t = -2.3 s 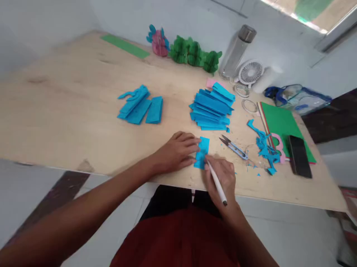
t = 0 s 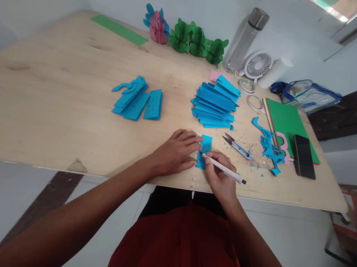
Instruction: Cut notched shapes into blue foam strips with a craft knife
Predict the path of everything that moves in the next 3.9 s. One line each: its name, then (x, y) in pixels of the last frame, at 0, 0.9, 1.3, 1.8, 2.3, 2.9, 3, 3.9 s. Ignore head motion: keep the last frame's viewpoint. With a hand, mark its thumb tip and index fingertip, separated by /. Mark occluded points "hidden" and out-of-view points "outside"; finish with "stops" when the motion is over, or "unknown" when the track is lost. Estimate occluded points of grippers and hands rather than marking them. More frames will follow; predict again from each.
right hand: (207, 158)/(204, 157) (208, 158)/(204, 157) (207, 158)/(203, 158) (208, 158)/(204, 157) (208, 158)/(205, 157) (211, 160)/(207, 159) (211, 160)/(208, 159) (212, 163)/(209, 163)

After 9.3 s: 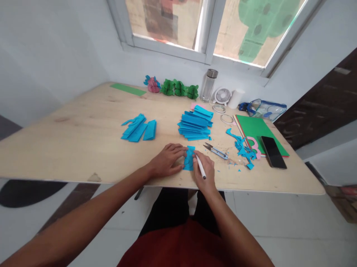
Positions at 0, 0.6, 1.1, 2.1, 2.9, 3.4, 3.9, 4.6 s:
white pen: (201, 166) (193, 172) (193, 171) (192, 172) (192, 171) stops
left hand: (183, 167)/(188, 158) (182, 167)/(188, 158) (182, 161)/(187, 152) (183, 161)/(186, 150) (183, 164)/(186, 151) (183, 164)/(188, 150) (183, 164)/(187, 151) (182, 163)/(187, 152)

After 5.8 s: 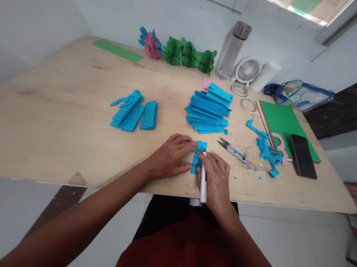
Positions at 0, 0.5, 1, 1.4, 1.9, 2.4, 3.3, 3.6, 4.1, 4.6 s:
white pen: (204, 178) (206, 177) (206, 177) (204, 178) (202, 179) (203, 180) (202, 180) (209, 178) (219, 159) (219, 154)
left hand: (193, 166)/(200, 149) (192, 166)/(200, 149) (192, 167)/(200, 151) (192, 166)/(199, 154) (191, 166)/(200, 152) (190, 166)/(200, 154) (183, 167)/(194, 158) stops
right hand: (201, 166)/(197, 154) (202, 166)/(199, 153) (202, 167)/(197, 154) (202, 167)/(196, 155) (201, 168)/(195, 155) (201, 166)/(195, 156) (201, 166)/(195, 158) (202, 166)/(198, 154) (202, 150)/(203, 151) (202, 147)/(202, 150)

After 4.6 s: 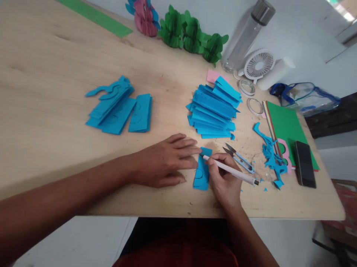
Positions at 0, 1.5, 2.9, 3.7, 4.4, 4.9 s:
white pen: (230, 170) (228, 172) (232, 176) stops

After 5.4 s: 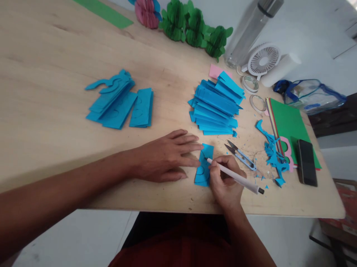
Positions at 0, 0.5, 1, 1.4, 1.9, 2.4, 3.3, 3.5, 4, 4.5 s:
white pen: (234, 176) (234, 176) (231, 174) (232, 173) (232, 174) (235, 174) (235, 175) (242, 174) (226, 174) (235, 171)
left hand: (185, 176)/(200, 167) (185, 176)/(200, 166) (185, 175)/(201, 166) (184, 176)/(202, 167) (185, 176)/(201, 167) (185, 176)/(200, 168) (184, 176)/(201, 167) (185, 176)/(198, 168) (186, 176)/(201, 167) (199, 191)/(208, 177)
right hand: (215, 162)/(213, 166) (213, 163)/(212, 167) (211, 163)/(209, 167) (210, 163)/(209, 166) (211, 162)/(210, 166) (215, 162)/(213, 166) (214, 163)/(212, 167) (220, 159)/(217, 160) (217, 158)/(209, 150) (230, 160)/(222, 149)

